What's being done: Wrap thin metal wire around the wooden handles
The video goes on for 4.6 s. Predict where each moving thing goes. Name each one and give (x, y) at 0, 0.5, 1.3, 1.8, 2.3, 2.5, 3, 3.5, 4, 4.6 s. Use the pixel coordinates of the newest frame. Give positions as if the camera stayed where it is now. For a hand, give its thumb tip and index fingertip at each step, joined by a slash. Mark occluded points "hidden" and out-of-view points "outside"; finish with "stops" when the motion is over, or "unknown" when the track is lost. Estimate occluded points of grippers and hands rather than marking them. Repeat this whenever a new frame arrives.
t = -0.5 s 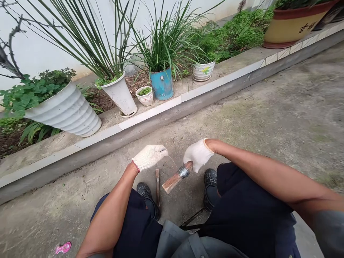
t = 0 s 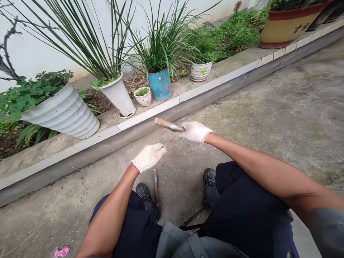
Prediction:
wooden handle with thick silver wire coil: (178, 128) (181, 170) (181, 162) (176, 128) (183, 167) (176, 141) (182, 149) (177, 145) (184, 147) (175, 126)
left hand: (165, 148)/(164, 155) (165, 150)/(165, 155) (163, 148)/(163, 154) (167, 150)/(164, 157) (168, 155)/(167, 160) (167, 150)/(167, 155) (165, 151)/(166, 155) (169, 154)/(168, 157) stops
right hand: (180, 135)/(182, 134) (194, 171)/(191, 167) (192, 162)/(191, 160) (180, 135)/(182, 133) (195, 169)/(193, 165) (182, 151)/(183, 149) (193, 151)/(190, 150) (185, 153)/(187, 149) (194, 149)/(191, 148) (178, 136)/(181, 135)

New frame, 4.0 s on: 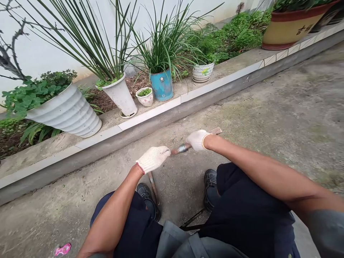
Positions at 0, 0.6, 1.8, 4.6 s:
wooden handle with thick silver wire coil: (185, 147) (177, 127) (182, 127) (183, 161)
left hand: (170, 153)/(170, 157) (170, 152)/(169, 159) (169, 152)/(165, 159) (162, 148)/(161, 154)
right hand: (196, 150)/(192, 149) (180, 136)/(183, 136) (187, 133)/(188, 132) (194, 166)/(192, 160)

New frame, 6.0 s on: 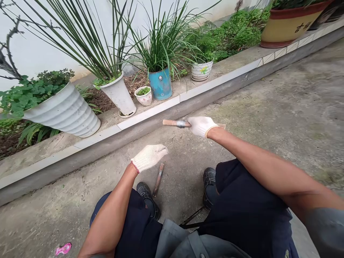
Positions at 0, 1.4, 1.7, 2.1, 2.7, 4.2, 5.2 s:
wooden handle with thick silver wire coil: (185, 124) (182, 168) (176, 133) (183, 130) (179, 160) (166, 129) (167, 124)
wooden handle with a little thin wire: (159, 180) (152, 179) (153, 180) (153, 181) (153, 182) (155, 190) (154, 186)
left hand: (167, 150)/(167, 156) (164, 148)/(164, 151) (167, 151)/(166, 156) (169, 152)/(169, 157) (166, 150)/(166, 154) (166, 149)/(163, 154) (168, 141)/(166, 145)
right hand: (192, 130)/(190, 128) (195, 169)/(193, 165) (181, 142)/(183, 139) (190, 135)/(188, 133) (189, 164)/(188, 159) (172, 133)/(172, 129) (170, 129)/(172, 128)

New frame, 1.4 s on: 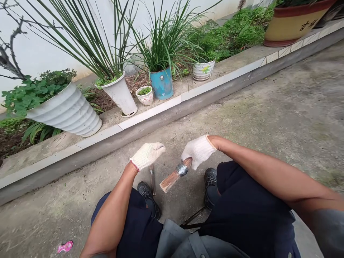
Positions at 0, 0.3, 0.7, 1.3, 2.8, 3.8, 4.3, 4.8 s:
wooden handle with thick silver wire coil: (183, 168) (177, 133) (184, 130) (180, 160) (167, 129) (168, 124) (173, 155) (164, 128)
wooden handle with a little thin wire: (153, 179) (154, 180) (154, 181) (154, 182) (155, 190) (154, 186) (152, 183) (155, 181)
left hand: (165, 148)/(165, 151) (168, 151)/(167, 156) (170, 152)/(170, 157) (167, 150)/(167, 154) (167, 149)/(164, 154) (169, 141)/(167, 145) (164, 142)/(159, 148) (167, 143)/(163, 149)
right hand: (197, 170)/(195, 166) (182, 142)/(184, 139) (191, 135)/(189, 133) (190, 164)/(190, 159) (173, 133)/(173, 129) (171, 129)/(173, 127) (183, 157)/(183, 154) (168, 136)/(171, 137)

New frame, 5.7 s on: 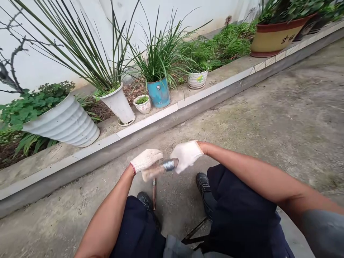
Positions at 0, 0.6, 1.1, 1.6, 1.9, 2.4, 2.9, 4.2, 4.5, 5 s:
wooden handle with thick silver wire coil: (171, 164) (177, 149) (170, 159) (175, 139) (181, 164) (170, 135) (179, 161) (175, 177) (166, 145) (179, 156)
right hand: (175, 168)/(178, 164) (183, 154)/(182, 151) (176, 169)/(179, 165) (179, 145)/(182, 143) (191, 171)/(192, 165) (169, 144)/(174, 143) (186, 167)/(187, 161) (187, 185)/(187, 177) (168, 156)/(172, 153) (186, 160)/(186, 156)

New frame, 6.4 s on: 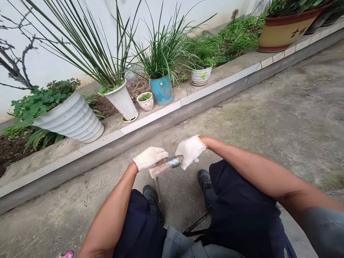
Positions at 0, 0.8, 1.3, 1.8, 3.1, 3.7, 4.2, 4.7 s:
wooden handle with thick silver wire coil: (175, 161) (182, 150) (174, 141) (183, 150) (180, 160) (175, 137) (183, 163) (173, 131)
wooden handle with a little thin wire: (157, 188) (157, 185) (159, 184) (165, 184) (159, 186) (161, 184) (164, 186) (168, 185)
left hand: (169, 155)/(164, 161) (169, 154)/(165, 161) (171, 150)/(167, 158) (169, 152)/(166, 159) (166, 152)/(164, 158) (169, 151)/(169, 156) (170, 155)/(168, 160) (166, 148)/(165, 154)
right hand: (185, 169)/(186, 164) (190, 154)/(186, 152) (178, 151)/(181, 149) (191, 155)/(190, 151) (190, 165)/(188, 160) (178, 144)/(182, 142) (195, 170)/(194, 163) (171, 142)/(178, 139)

